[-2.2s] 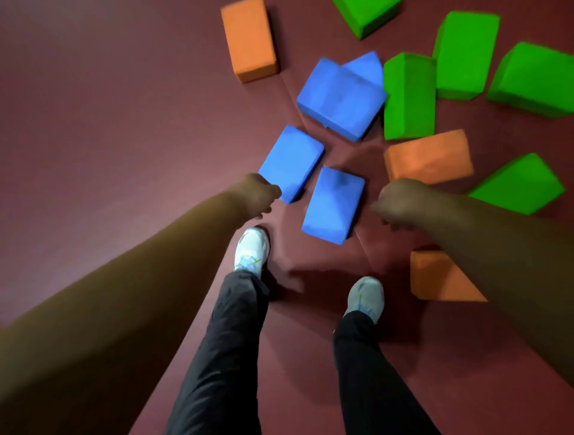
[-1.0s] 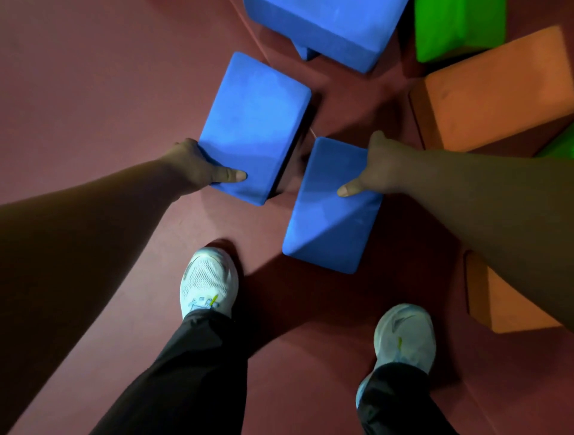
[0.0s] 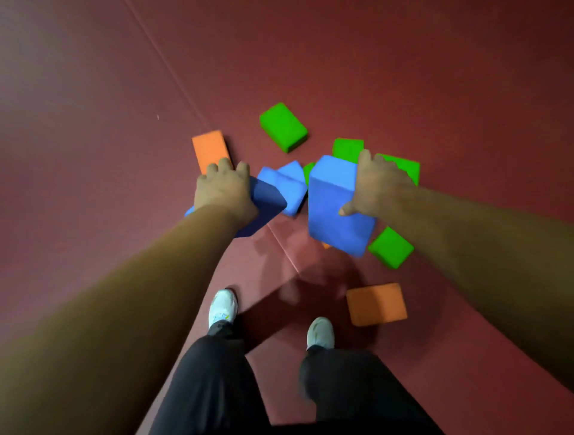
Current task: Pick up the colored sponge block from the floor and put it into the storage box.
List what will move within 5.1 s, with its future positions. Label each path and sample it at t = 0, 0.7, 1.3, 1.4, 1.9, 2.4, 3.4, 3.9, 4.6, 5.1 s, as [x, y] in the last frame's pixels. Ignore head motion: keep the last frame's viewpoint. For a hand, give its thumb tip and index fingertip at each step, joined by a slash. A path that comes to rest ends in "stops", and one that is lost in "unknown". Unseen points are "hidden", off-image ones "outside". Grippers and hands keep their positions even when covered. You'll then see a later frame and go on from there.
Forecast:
blue sponge block: [256, 206] outside outside outside hidden hidden hidden outside outside outside
blue sponge block: [339, 205] outside hidden hidden hidden hidden hidden hidden hidden hidden
left hand: [247, 207]/[240, 179] outside unknown
right hand: [335, 218]/[364, 171] outside unknown

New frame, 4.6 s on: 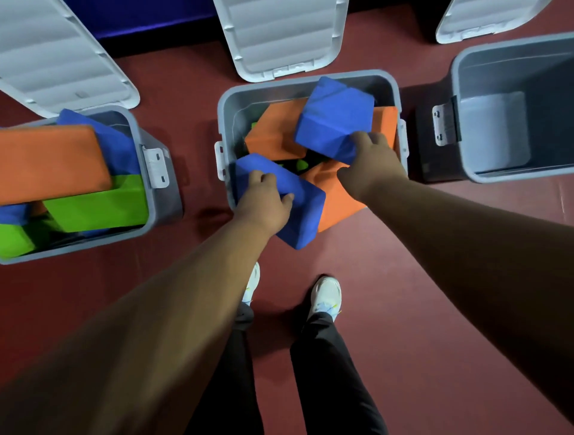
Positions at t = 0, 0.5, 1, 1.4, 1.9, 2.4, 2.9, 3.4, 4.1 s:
blue sponge block: [285, 199] [282, 201] [273, 207] [273, 207] [273, 207] hidden hidden hidden hidden
blue sponge block: [335, 119] [333, 132] [333, 132] [333, 132] [333, 132] hidden hidden hidden hidden
left hand: [290, 193]/[271, 182] [289, 227]/[263, 194] unknown
right hand: [346, 171]/[354, 141] [349, 215]/[364, 215] unknown

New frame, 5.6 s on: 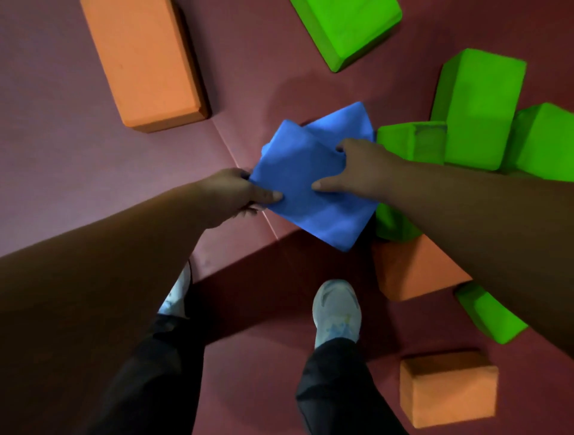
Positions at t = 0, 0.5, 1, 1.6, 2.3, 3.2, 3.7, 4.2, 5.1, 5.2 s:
blue sponge block: [314, 185] [242, 97] [242, 73] hidden hidden hidden hidden hidden hidden hidden
orange sponge block: [145, 61] [145, 61] [146, 55] outside hidden hidden hidden hidden hidden hidden
left hand: [284, 199]/[270, 195] [173, 88]/[168, 87] [135, 72]/[115, 96] unknown
right hand: [311, 192]/[339, 160] [232, 81]/[270, 98] [220, 53]/[275, 62] unknown

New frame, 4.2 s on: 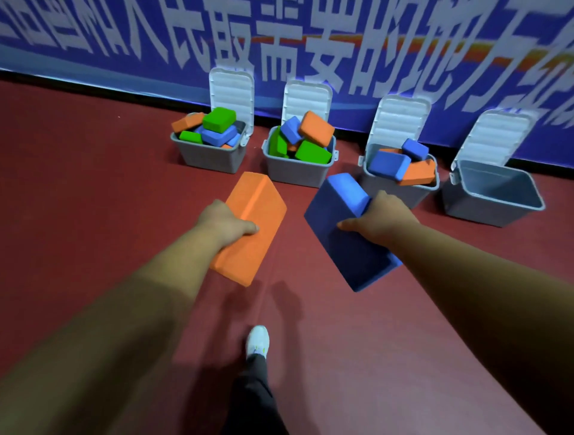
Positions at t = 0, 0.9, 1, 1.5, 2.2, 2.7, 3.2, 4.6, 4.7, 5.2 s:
blue sponge block: [352, 231] [411, 148] [426, 144] [476, 138] [495, 116] [519, 150] [524, 183] [569, 104] [569, 104] hidden
orange sponge block: [250, 229] [359, 121] [379, 116] [438, 109] [459, 98] [493, 127] [498, 163] [551, 109] [551, 109] hidden
left hand: [260, 226]/[225, 214] [364, 128]/[346, 123] [384, 123]/[365, 119] [442, 114]/[424, 112] [463, 101]/[447, 100] [498, 128]/[482, 124] [502, 162]/[487, 157] outside outside outside
right hand: [338, 224]/[370, 210] [405, 137]/[429, 135] [422, 132]/[445, 133] [475, 125]/[495, 129] [496, 105]/[514, 109] [527, 133]/[537, 144] [534, 171]/[534, 185] outside outside outside

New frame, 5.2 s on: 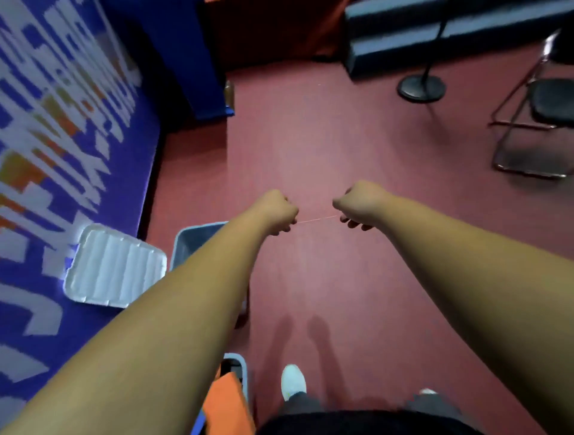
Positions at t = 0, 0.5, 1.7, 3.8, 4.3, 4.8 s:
left hand: [288, 214]/[292, 223] outside unknown
right hand: [341, 205]/[344, 216] outside unknown

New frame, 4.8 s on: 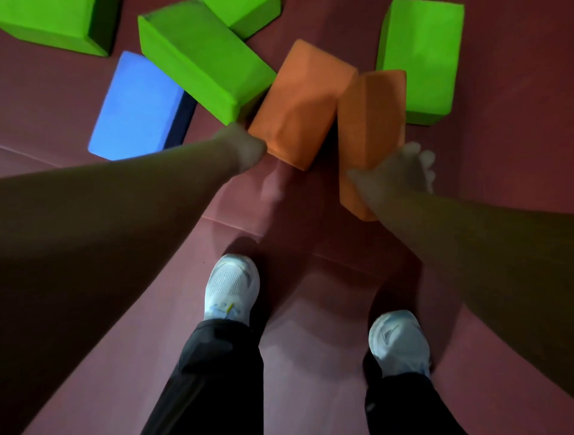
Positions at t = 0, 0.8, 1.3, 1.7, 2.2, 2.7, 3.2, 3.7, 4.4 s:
orange sponge block: [371, 142] [382, 165] [381, 171] outside hidden hidden hidden hidden hidden
orange sponge block: [300, 103] [312, 124] [306, 119] [299, 133] hidden hidden hidden hidden hidden
left hand: [260, 144]/[249, 144] [315, 133]/[293, 146] [315, 135]/[273, 116] [312, 170]/[237, 109] unknown
right hand: [349, 169]/[402, 156] [363, 186]/[409, 171] [372, 195]/[420, 172] unknown

